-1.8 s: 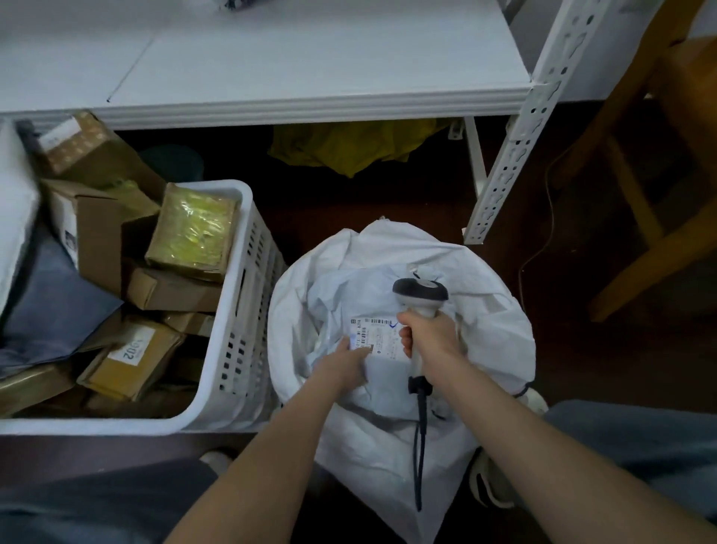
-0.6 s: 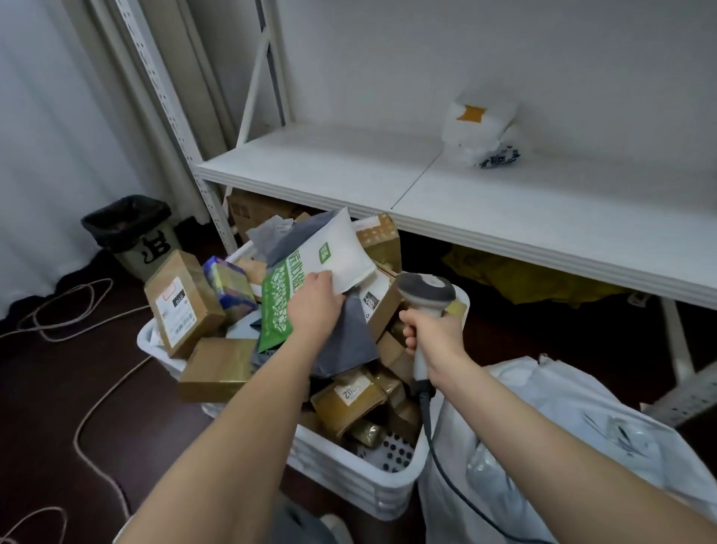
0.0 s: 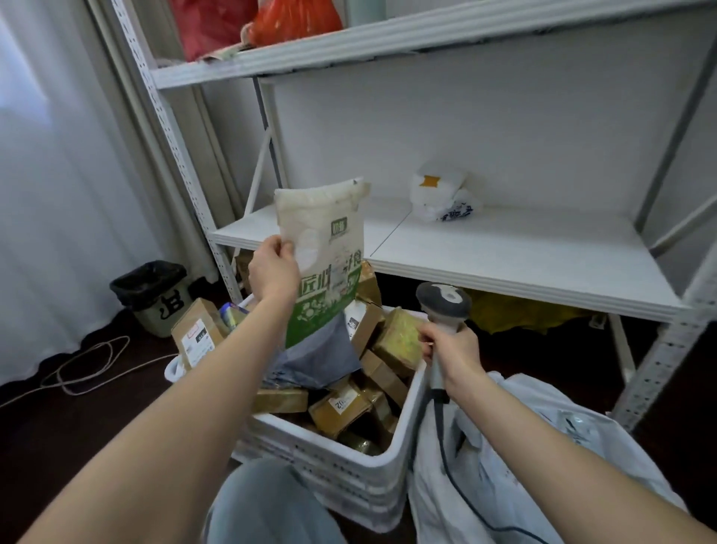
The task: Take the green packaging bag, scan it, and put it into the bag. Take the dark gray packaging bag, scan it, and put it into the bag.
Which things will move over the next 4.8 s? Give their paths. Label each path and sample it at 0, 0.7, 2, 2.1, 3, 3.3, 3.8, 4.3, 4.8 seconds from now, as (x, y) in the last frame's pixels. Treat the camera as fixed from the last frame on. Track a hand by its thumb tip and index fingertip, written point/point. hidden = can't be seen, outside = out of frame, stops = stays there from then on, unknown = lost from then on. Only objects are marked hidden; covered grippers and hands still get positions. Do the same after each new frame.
handheld barcode scanner: (443, 320) (590, 379) (583, 495) (584, 496) (582, 453) (583, 454) (567, 449) (470, 370) (409, 343)
green and white packaging bag: (322, 260) (456, 317) (484, 372) (487, 373) (503, 473) (511, 523) (503, 511) (516, 499) (516, 499)
dark gray packaging bag: (319, 353) (319, 353) (319, 353) (319, 353) (319, 353) (319, 353) (319, 353) (319, 353) (308, 321)
left hand: (283, 240)/(290, 248) (413, 279)/(421, 284) (462, 393)/(459, 391) (463, 394)/(461, 392) (487, 456)/(488, 403) (517, 519)/(533, 460) (489, 477)/(496, 432) (408, 372)/(400, 350) (347, 322)/(324, 330)
right hand: (418, 327)/(422, 329) (551, 366)/(565, 365) (548, 498)/(556, 508) (550, 502)/(560, 511) (560, 459)/(560, 462) (561, 457)/(561, 458) (544, 451)/(546, 454) (447, 375)/(452, 383) (391, 347)/(393, 350)

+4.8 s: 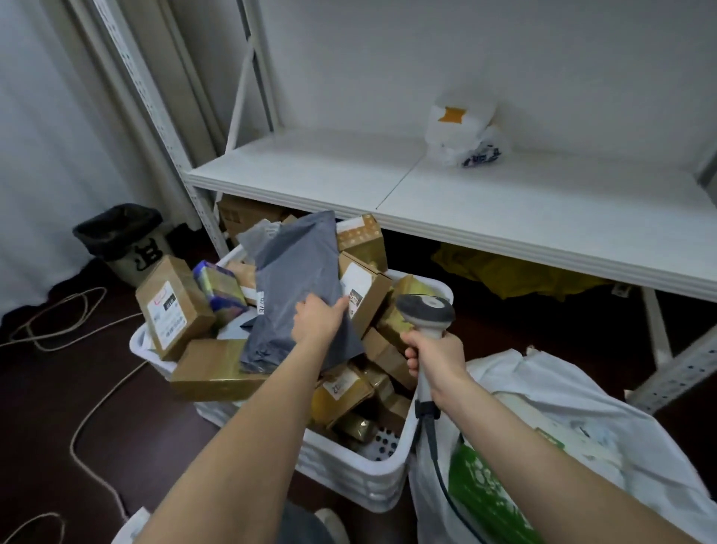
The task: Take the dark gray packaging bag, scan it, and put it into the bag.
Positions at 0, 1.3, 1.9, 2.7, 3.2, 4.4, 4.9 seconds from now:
handheld barcode scanner: (426, 329) (427, 321) (448, 314) (664, 398) (640, 393) outside (682, 516)
dark gray packaging bag: (298, 292) (297, 289) (309, 228) (506, 398) (538, 493) (524, 391) (548, 421)
left hand: (347, 295)/(318, 302) (344, 278)/(323, 288) (283, 205)/(280, 214) (481, 341)/(438, 253) (497, 405)/(487, 399) (467, 388)/(456, 383) (519, 397)/(503, 399)
right hand: (402, 333)/(405, 337) (404, 327)/(406, 331) (415, 316)/(424, 319) (608, 414)/(632, 392) (622, 431)/(629, 387) outside (638, 511)/(644, 517)

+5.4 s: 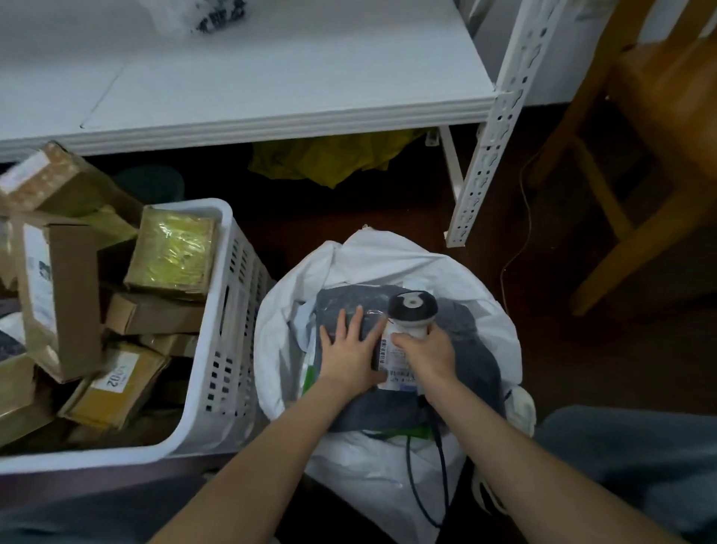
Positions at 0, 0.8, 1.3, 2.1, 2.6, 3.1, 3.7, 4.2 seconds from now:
handheld barcode scanner: (412, 320) (402, 330) (442, 360) (638, 318) (640, 342) (524, 330) (569, 267) (504, 259)
dark gray packaging bag: (398, 357) (373, 343) (369, 344) (381, 354) (381, 354) (383, 348) (358, 352) (385, 381)
large white woven sack: (388, 370) (388, 370) (388, 370) (388, 370) (388, 370) (374, 358) (407, 359) (403, 409)
left hand: (382, 369)/(378, 312) (350, 364)/(350, 334) (366, 425)/(372, 420) (534, 467)/(499, 450) (529, 476)/(537, 479) (432, 369)/(425, 308) (404, 375)/(411, 322) (371, 345)/(367, 318)
right hand: (392, 332)/(404, 325) (382, 349)/(395, 339) (424, 382)/(432, 372) (588, 320)/(592, 333) (599, 343)/(605, 354) (500, 337)/(517, 337) (541, 289)/(556, 272) (488, 293)/(491, 274)

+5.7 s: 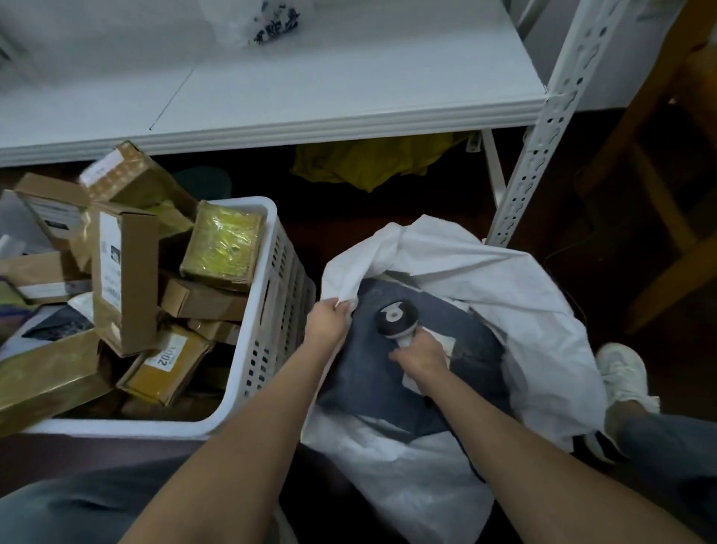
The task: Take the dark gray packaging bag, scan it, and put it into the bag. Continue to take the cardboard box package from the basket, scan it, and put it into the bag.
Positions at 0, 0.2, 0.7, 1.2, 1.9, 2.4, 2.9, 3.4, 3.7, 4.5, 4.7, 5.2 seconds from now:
handheld barcode scanner: (399, 326) (388, 320) (388, 319) (421, 332) (452, 319) (530, 326) (519, 326) (420, 335) (278, 334) (173, 263) (175, 265) (311, 290)
large white woven sack: (448, 365) (438, 359) (443, 356) (430, 369) (426, 387) (413, 388) (422, 363) (420, 382) (423, 371) stops
flat brown cardboard box with white label: (124, 277) (124, 277) (124, 277) (124, 277) (124, 277) (124, 277) (124, 277) (124, 277) (124, 277) (138, 279) (120, 287) (156, 274)
left hand: (341, 302)/(343, 321) (327, 299)/(309, 297) (299, 307)/(298, 316) (286, 375)/(286, 366) (383, 402)/(380, 403) (353, 327)/(328, 280) (307, 271)/(303, 275) (297, 342)/(279, 315) (209, 363)/(188, 333) (102, 252)/(92, 263) (80, 255)/(88, 255) (121, 311)/(83, 258)
right hand: (393, 355)/(401, 340) (380, 344)/(391, 331) (380, 345)/(391, 337) (413, 357)/(421, 346) (446, 352)/(457, 333) (514, 356)/(528, 343) (508, 352)/(519, 340) (402, 364)/(403, 367) (263, 363)/(265, 361) (151, 281)/(152, 273) (150, 279)/(149, 270) (274, 268)/(273, 282)

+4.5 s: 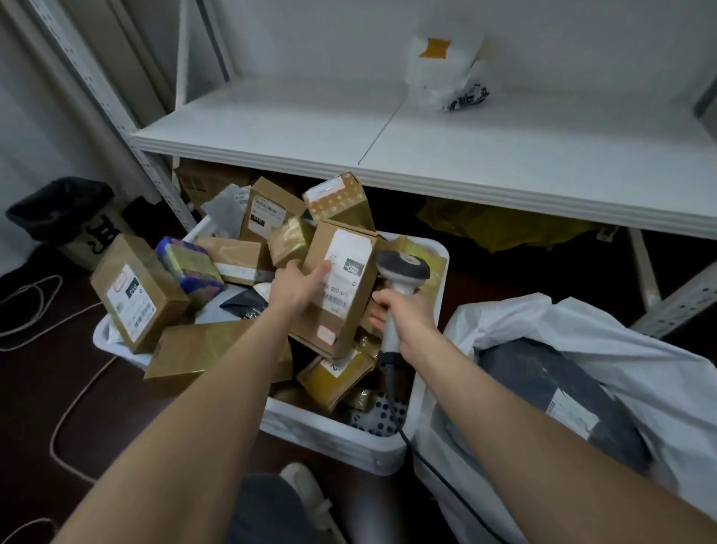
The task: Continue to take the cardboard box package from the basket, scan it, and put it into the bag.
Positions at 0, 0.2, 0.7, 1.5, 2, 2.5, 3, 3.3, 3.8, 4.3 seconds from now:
handheld barcode scanner: (399, 287) (410, 291) (595, 361) (692, 427) (685, 511) (683, 533) (681, 532) (686, 438) (631, 418) (493, 348)
flat brown cardboard box with white label: (336, 287) (344, 294) (466, 307) (592, 351) (562, 382) (565, 388) (578, 396) (602, 434) (594, 498) (594, 498)
left hand: (328, 259)/(301, 262) (320, 259)/(314, 258) (419, 328)/(412, 278) (551, 375)/(517, 336) (523, 403)/(492, 359) (522, 404)/(493, 361) (526, 405)/(502, 362) (558, 419)/(545, 382) (528, 435)/(528, 416) (392, 355)/(379, 333)
right hand: (375, 297)/(379, 291) (384, 297)/(386, 289) (563, 331)/(551, 341) (642, 418)/(636, 402) (647, 507)/(642, 514) (639, 535)/(640, 543) (634, 535)/outside (651, 438)/(647, 440) (599, 408)/(600, 422) (463, 343)/(468, 366)

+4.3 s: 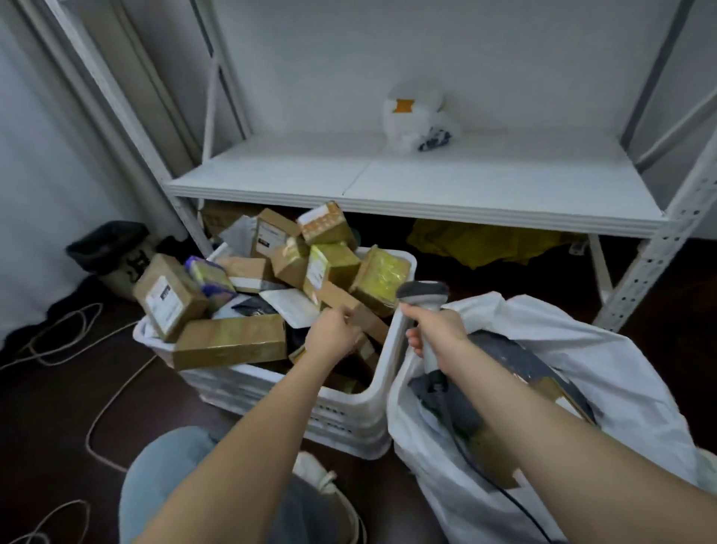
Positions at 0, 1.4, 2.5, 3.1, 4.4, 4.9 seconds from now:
handheld barcode scanner: (423, 308) (500, 299) (575, 372) (560, 428) (547, 451) (553, 380)
small box wrapped in yellow tape: (381, 279) (411, 270) (495, 364) (475, 342) (472, 349) (469, 424)
left hand: (357, 325)/(349, 312) (416, 284)/(393, 259) (466, 366)/(472, 359) (462, 369)/(441, 347) (458, 375)/(437, 346) (456, 430)/(443, 405)
right hand: (401, 305)/(407, 324) (475, 285)/(474, 292) (530, 369)/(535, 364) (528, 423)/(532, 436) (514, 452)/(524, 468) (528, 383)/(528, 387)

